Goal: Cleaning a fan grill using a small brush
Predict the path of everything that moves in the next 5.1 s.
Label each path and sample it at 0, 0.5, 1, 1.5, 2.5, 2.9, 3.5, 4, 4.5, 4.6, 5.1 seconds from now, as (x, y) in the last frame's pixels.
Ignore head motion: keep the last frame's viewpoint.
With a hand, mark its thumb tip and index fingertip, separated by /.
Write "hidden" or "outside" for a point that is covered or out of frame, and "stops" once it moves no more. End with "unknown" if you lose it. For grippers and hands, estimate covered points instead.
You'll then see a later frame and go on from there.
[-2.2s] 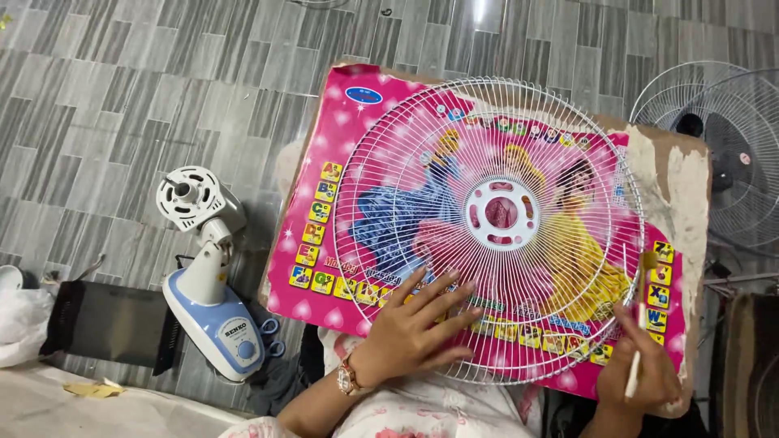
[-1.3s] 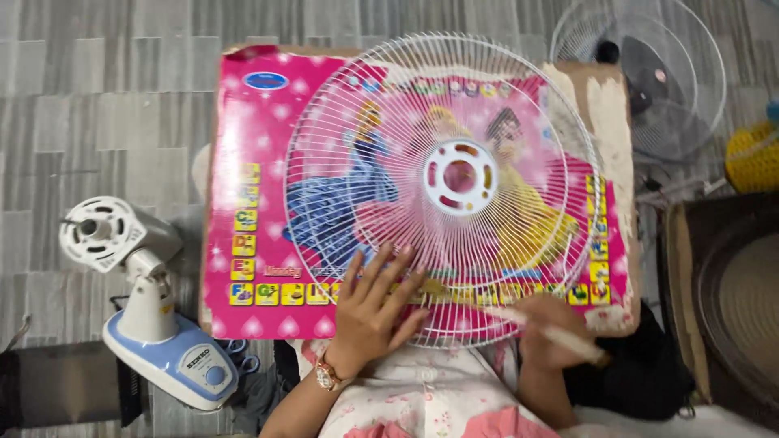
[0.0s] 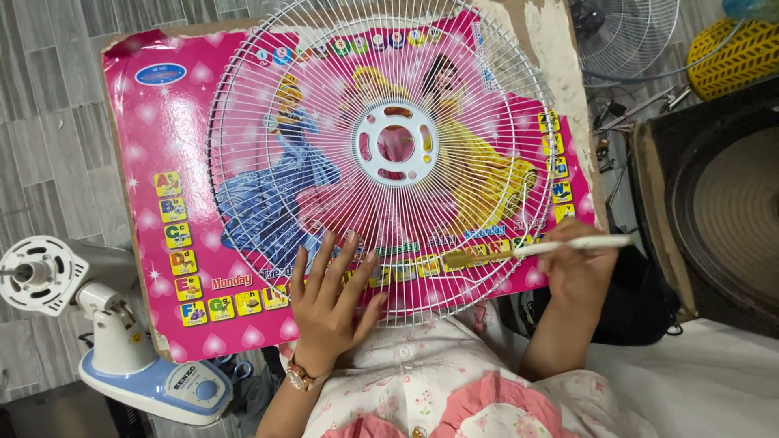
small white-handled brush: (536, 248) (551, 230) (537, 228) (540, 227) (581, 217) (609, 199) (602, 204) (538, 245) (525, 259) (519, 268) (541, 266)
right hand: (570, 248)/(563, 234) (596, 221)/(567, 221) (583, 214)/(556, 215) (586, 213)/(558, 215) (617, 210)/(596, 209) (645, 195)/(624, 199) (635, 199)/(618, 203) (578, 233)/(555, 237) (554, 246)/(535, 250) (551, 252)/(533, 255) (578, 260)/(568, 251)

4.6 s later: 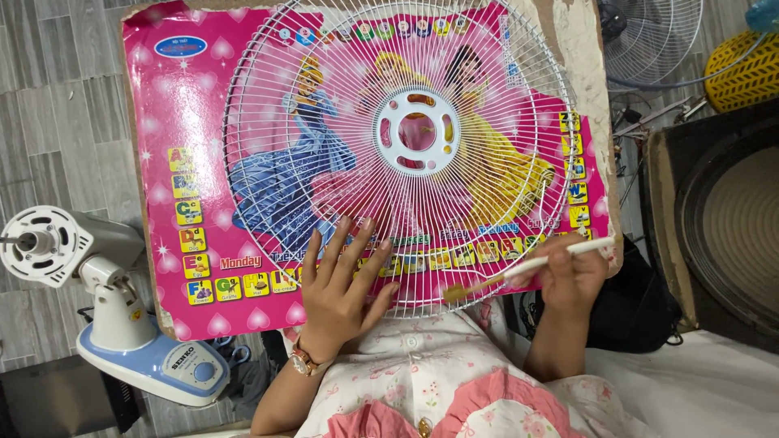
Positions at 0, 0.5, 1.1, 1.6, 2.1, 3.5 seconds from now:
small white-handled brush: (529, 265) (551, 265) (653, 262) (577, 226) (543, 273) (572, 231)
left hand: (400, 280)/(394, 241) (398, 277)/(388, 238) (395, 275)/(387, 238) (420, 322)/(392, 239) (348, 282)/(314, 237) (418, 293)/(427, 284)
right hand: (564, 250)/(545, 253) (590, 261)/(579, 251) (688, 233)/(651, 249) (579, 193)/(570, 183) (546, 247)/(535, 242) (615, 214)/(598, 219)

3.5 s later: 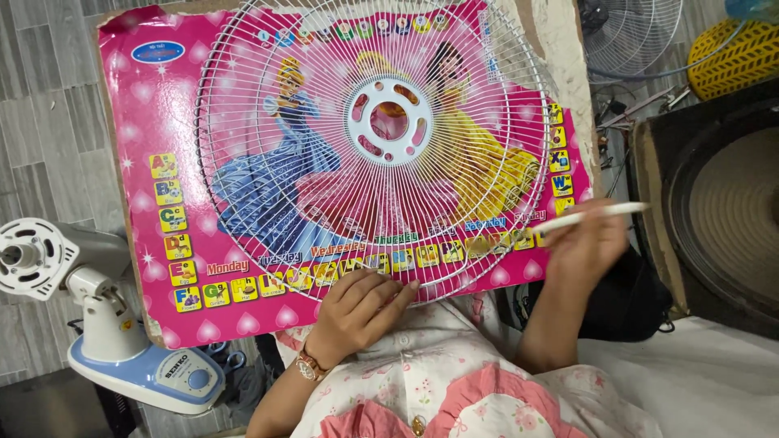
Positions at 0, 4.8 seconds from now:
left hand: (406, 292)/(415, 281) outside
right hand: (597, 206)/(581, 211) (608, 220)/(580, 224)

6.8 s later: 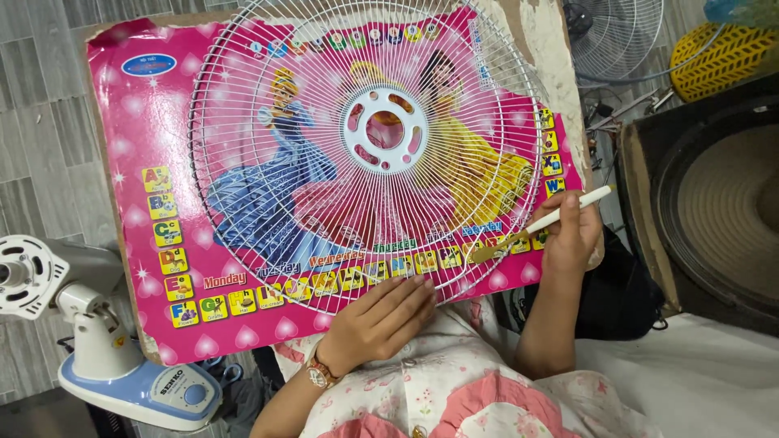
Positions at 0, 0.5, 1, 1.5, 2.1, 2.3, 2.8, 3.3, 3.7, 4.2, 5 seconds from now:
white wire fan grill with open ring hub: (385, 129) (383, 130) (351, 141) (351, 136) stops
small white-handled brush: (540, 223) (540, 222) (578, 229) (508, 235) (464, 266) (516, 234) (474, 262) (519, 234) (522, 235) (477, 258) (534, 235)
left hand: (430, 308)/(433, 294) (427, 310)/(433, 296) (363, 332)/(350, 332) (384, 312)/(377, 310) stops
right hand: (573, 196)/(553, 204) (573, 196)/(553, 203) (612, 213)/(600, 219) (543, 222)/(534, 223) (483, 258)/(481, 254) (545, 223)/(538, 226) (493, 254)/(487, 251) (555, 222)/(543, 226) (553, 226)/(542, 229) (500, 247)/(491, 248) (566, 220)/(558, 223)

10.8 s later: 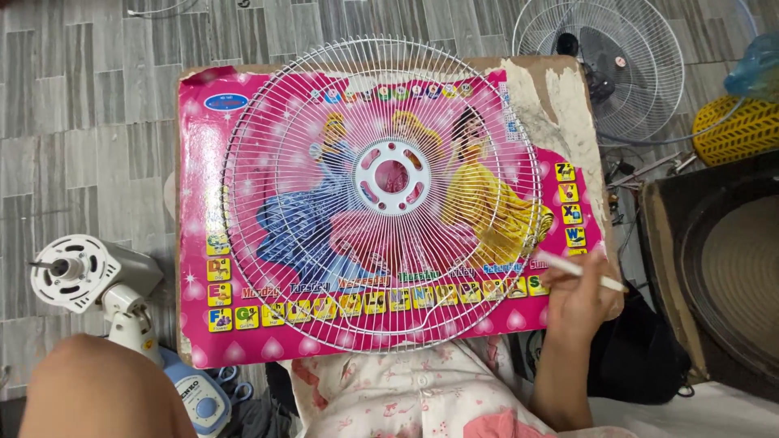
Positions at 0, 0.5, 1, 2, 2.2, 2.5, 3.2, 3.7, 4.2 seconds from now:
small white-handled brush: (560, 264) (544, 271) (534, 283) (516, 296) (558, 276) (571, 275) (586, 279) (571, 272) (515, 277)
right hand: (592, 262)/(572, 272) (576, 273)/(576, 269) (568, 268)/(552, 274) (547, 278)/(539, 282) (586, 262)/(571, 270) (598, 261)/(588, 263) (625, 269)/(605, 272) (605, 265)/(589, 269) (542, 269)/(569, 260)

